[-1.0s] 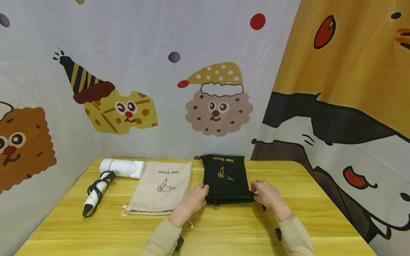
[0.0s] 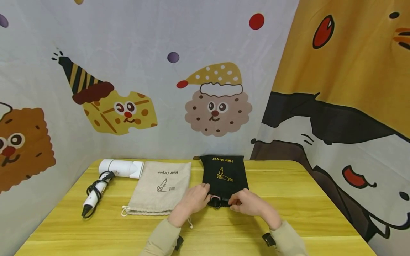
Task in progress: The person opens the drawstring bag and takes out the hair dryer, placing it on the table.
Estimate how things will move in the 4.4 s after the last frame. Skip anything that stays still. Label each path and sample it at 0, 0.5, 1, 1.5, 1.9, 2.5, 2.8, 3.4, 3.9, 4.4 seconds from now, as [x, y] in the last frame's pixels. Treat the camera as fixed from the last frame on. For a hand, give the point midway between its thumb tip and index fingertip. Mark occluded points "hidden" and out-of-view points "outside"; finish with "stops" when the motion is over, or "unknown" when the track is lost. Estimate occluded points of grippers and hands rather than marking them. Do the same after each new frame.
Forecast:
black drawstring bag: [225, 179] [225, 179] [225, 178] [225, 177] [224, 179] [227, 187] [227, 191] stops
pink hair dryer: hidden hidden hidden [218, 193] [221, 197] [241, 206] [244, 205] [249, 203] [252, 202] [255, 205]
left hand: [209, 196] [210, 195] [209, 193] [208, 195] [210, 198] [205, 189] [198, 187] [196, 190] stops
right hand: [231, 206] [219, 198] [217, 195] [220, 197] [223, 202] [243, 208] [249, 200] [251, 200] [253, 203] [256, 207]

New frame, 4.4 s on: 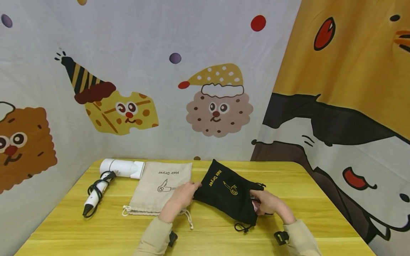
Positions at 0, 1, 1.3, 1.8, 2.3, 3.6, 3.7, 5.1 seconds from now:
left hand: [197, 192] [196, 192] [196, 192] [196, 193] [192, 197] [218, 173] [217, 173] [208, 173]
right hand: [257, 208] [261, 206] [263, 207] [266, 207] [266, 206] [260, 210] [261, 210] [264, 210]

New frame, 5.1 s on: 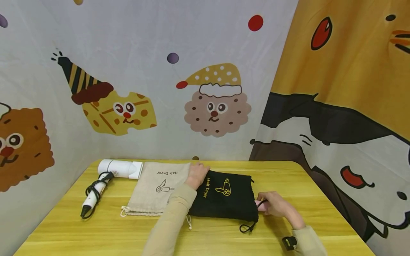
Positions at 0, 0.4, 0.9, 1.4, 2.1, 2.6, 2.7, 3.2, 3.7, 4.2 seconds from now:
left hand: [207, 173] [205, 173] [204, 173] [203, 174] [219, 196] [212, 215] [211, 215] [211, 214] [210, 213] [208, 209]
right hand: [263, 210] [266, 211] [270, 211] [270, 213] [264, 212] [264, 213] [264, 213] [266, 213] [270, 213] [274, 214]

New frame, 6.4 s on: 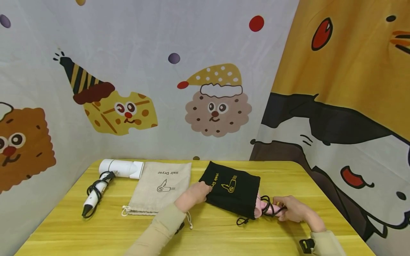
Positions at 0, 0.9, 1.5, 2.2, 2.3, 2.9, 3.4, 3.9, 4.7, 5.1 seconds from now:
black drawstring bag: [231, 189] [229, 187] [227, 186] [226, 185] [226, 185] [225, 184] [223, 184] stops
pink hair dryer: [261, 207] [258, 206] [257, 206] [261, 209] [262, 210] [267, 212] [271, 211] [273, 210] [276, 202] [274, 194]
left hand: [209, 196] [204, 190] [227, 202] [224, 201] [223, 201] [217, 198] [216, 197] [213, 197] [210, 197] [209, 198]
right hand: [278, 216] [279, 217] [279, 216] [288, 220] [290, 220] [295, 222] [300, 223] [304, 222] [305, 218] [300, 212]

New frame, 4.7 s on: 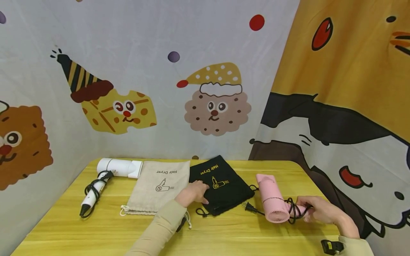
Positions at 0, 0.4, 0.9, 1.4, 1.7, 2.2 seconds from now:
pink hair dryer: [275, 201] [273, 194] [273, 181] [268, 176] [268, 174] hidden
right hand: [304, 217] [299, 212] [291, 202] [282, 197] [278, 194] unknown

